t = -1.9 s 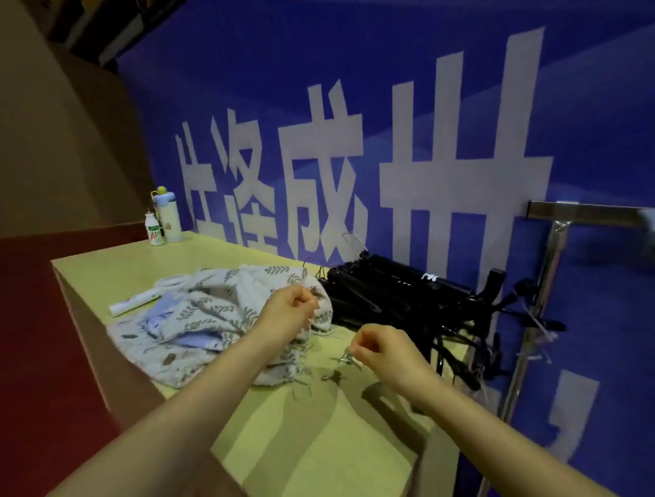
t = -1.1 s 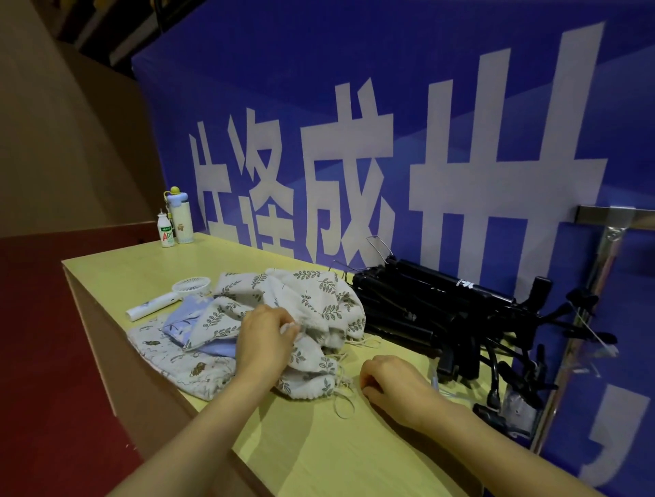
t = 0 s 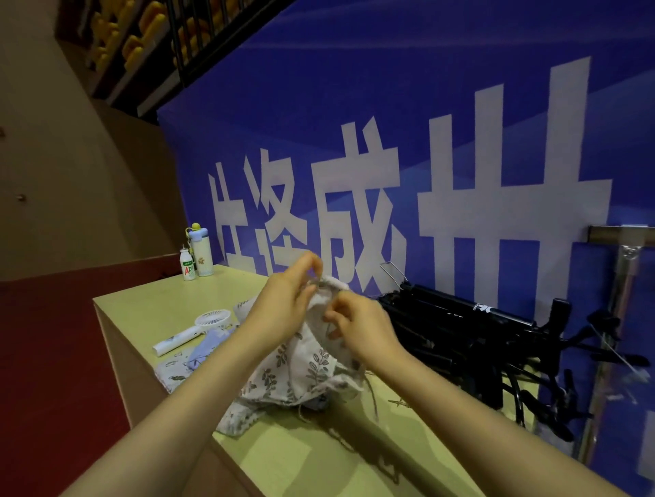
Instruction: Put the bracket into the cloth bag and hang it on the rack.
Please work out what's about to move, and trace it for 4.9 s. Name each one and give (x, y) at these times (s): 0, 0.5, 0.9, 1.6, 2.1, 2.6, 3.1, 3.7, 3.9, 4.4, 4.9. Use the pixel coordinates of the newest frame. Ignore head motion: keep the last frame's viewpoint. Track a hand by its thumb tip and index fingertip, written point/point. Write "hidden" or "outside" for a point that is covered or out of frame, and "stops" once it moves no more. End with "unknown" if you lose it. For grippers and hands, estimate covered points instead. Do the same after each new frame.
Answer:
white leaf-print drawstring bag: (295, 359) (303, 367) (327, 355) (330, 351) (319, 352) (295, 336) (295, 335) (314, 354) (320, 358) (338, 362) (334, 357)
black hand pump (bracket): (471, 309) (471, 309) (471, 309) (473, 311) (432, 297) (417, 273) (401, 279) (376, 298) (373, 313) (372, 280) (357, 264)
left hand: (314, 281)/(321, 278) (325, 292)/(346, 276) (320, 286)/(339, 267) (330, 288)/(351, 277) (317, 284)/(331, 263) (285, 269)/(297, 250) (273, 273)/(300, 262) (351, 302)/(364, 277) (385, 330)/(376, 302) (377, 297)/(367, 294) (363, 288)/(358, 276)
right hand: (326, 311)/(324, 316) (316, 330)/(318, 338) (383, 282)/(383, 288) (432, 336)/(439, 331) (420, 298)/(430, 290) (427, 284)/(427, 265) (421, 299)/(418, 272) (394, 318)/(386, 292) (391, 332)/(380, 307) (481, 247)/(467, 242) (433, 238)/(427, 223)

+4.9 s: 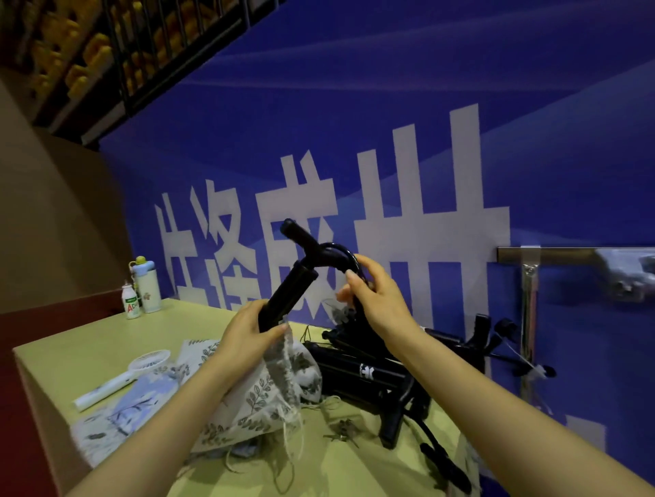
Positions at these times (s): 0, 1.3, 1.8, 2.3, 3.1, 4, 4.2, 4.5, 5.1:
white leaf-print drawstring bag: (251, 400) (232, 372) (226, 363) (239, 348) (586, 388) (591, 434) (623, 454) (633, 456) (654, 462)
black hand pump (bracket): (283, 297) (235, 278) (239, 266) (246, 229) (584, 115) (593, 265) (597, 287) (557, 325) (562, 326)
left hand: (289, 321)/(284, 309) (255, 245)/(247, 248) (234, 234)/(227, 232) (232, 188)/(217, 193) (547, 63)/(513, 84) (583, 238)/(545, 249) (596, 270)/(560, 281) (558, 312)/(533, 322) (568, 334)/(550, 330)
right hand: (348, 269)/(343, 255) (264, 302)/(252, 311) (268, 275)/(264, 275) (295, 228)/(285, 255) outside outside outside outside (636, 277)/(632, 282)

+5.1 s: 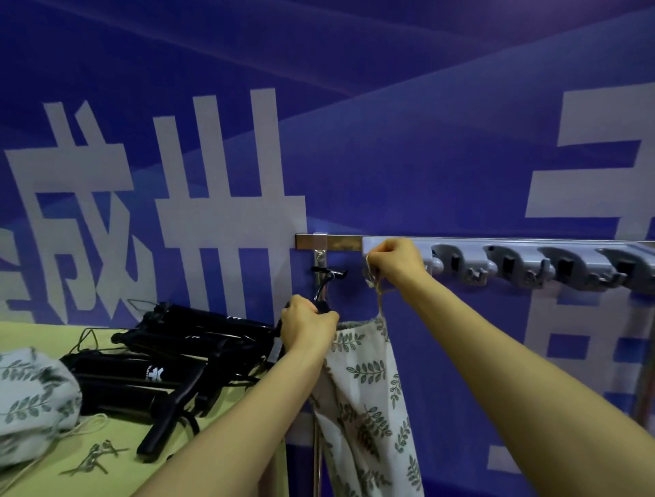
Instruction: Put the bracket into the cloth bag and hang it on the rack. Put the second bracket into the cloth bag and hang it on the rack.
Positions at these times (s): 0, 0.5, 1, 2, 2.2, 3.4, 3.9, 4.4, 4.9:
white leaf-print drawstring bag: (368, 410) (385, 427) (388, 432) (338, 428) stops
black hand pump (bracket): (320, 307) (328, 358) (337, 374) (307, 391) stops
white leaf-print drawstring bag: (36, 400) (36, 400) (36, 400) (36, 400) (36, 400) (29, 397) (32, 393) (11, 366) (17, 374)
left hand: (329, 313)/(315, 311) (346, 353)/(329, 348) (351, 355)/(342, 358) (10, 419)/(5, 431) outside outside outside outside outside
right hand: (376, 262)/(371, 266) (383, 281)/(370, 272) (376, 281)/(379, 275) (85, 399)/(85, 402) (97, 444)/(91, 449) (112, 441)/(99, 428) outside outside outside

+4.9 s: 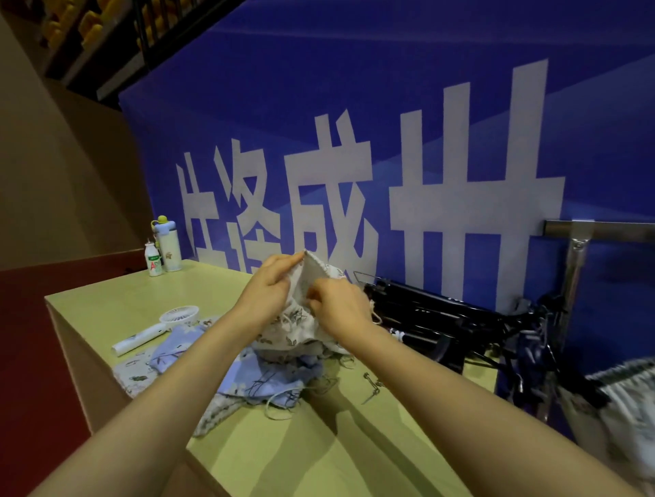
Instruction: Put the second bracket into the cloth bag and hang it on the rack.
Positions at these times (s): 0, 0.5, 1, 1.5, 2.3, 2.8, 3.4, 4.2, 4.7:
white leaf-print drawstring bag: (297, 313) (315, 311) (320, 319) (318, 320) (300, 309) (302, 313) (293, 312) (308, 321) (302, 318)
black hand pump (bracket): (430, 320) (430, 320) (437, 314) (417, 299) (380, 229) (373, 240) (366, 275) (328, 222) (288, 236)
left hand: (280, 275)/(302, 248) (297, 265)/(306, 239) (312, 271)/(321, 250) (308, 274)/(314, 252) (261, 269)/(266, 242) (289, 268)/(292, 261) (290, 276)/(286, 229) (331, 252)/(318, 245) (293, 265)/(280, 265)
right hand: (306, 294)/(309, 294) (387, 266)/(382, 267) (420, 321)/(425, 319) (420, 296)/(427, 294) (411, 250)/(412, 230) (409, 262)/(408, 240) (399, 286)/(392, 263) (337, 298)/(349, 282) (321, 236)/(319, 243)

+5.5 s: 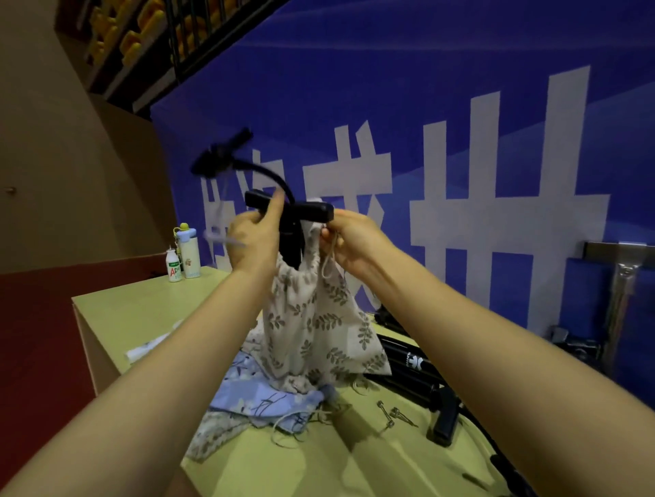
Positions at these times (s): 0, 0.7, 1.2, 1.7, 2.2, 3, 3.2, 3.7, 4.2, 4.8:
white leaf-print drawstring bag: (317, 318) (328, 324) (346, 329) (370, 261) outside outside outside outside outside outside
black hand pump (bracket): (290, 236) (323, 253) (350, 248) (389, 166) outside outside outside outside outside outside
left hand: (277, 188)/(272, 232) (305, 194)/(302, 226) (338, 190)/(333, 220) (378, 73)/(357, 105) outside outside outside outside outside outside
right hand: (321, 220)/(314, 213) (372, 227)/(370, 224) (417, 214)/(407, 207) (488, 103)/(474, 61) outside outside outside outside outside outside

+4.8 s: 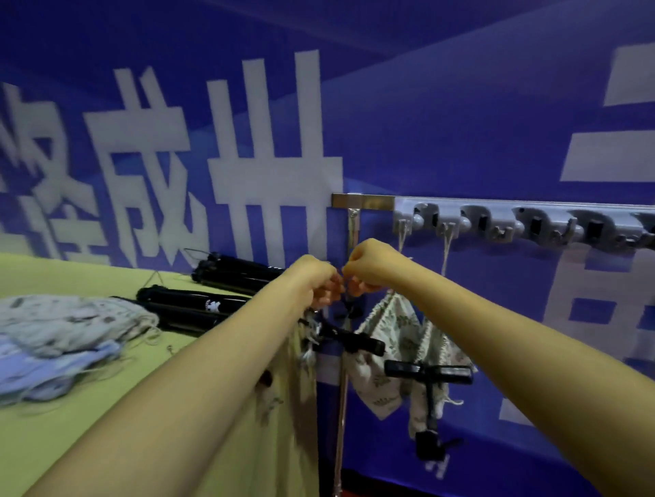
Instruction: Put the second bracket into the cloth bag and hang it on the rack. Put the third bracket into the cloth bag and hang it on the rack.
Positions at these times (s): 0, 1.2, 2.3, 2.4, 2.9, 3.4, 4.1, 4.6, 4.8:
cream animal-print drawstring bag: (77, 320) (77, 320) (29, 309) (18, 305) outside outside (57, 326) (41, 332) (31, 329)
black hand pump (bracket): (189, 318) (189, 318) (189, 318) (189, 318) (189, 318) (189, 318) (187, 313) (165, 268) (158, 234)
left hand: (335, 277)/(342, 284) (89, 347)/(74, 359) (63, 297)/(61, 313) (41, 278)/(40, 295) outside outside (24, 239)/(43, 255) (24, 253)/(33, 272) outside/(3, 277)
right hand: (348, 270)/(350, 286) (155, 360)/(155, 361) (123, 316)/(113, 325) (107, 303)/(95, 312) (19, 283)/(20, 292) (12, 310)/(23, 310) (178, 323)/(193, 313) (174, 278)/(194, 269) (184, 258)/(199, 244)

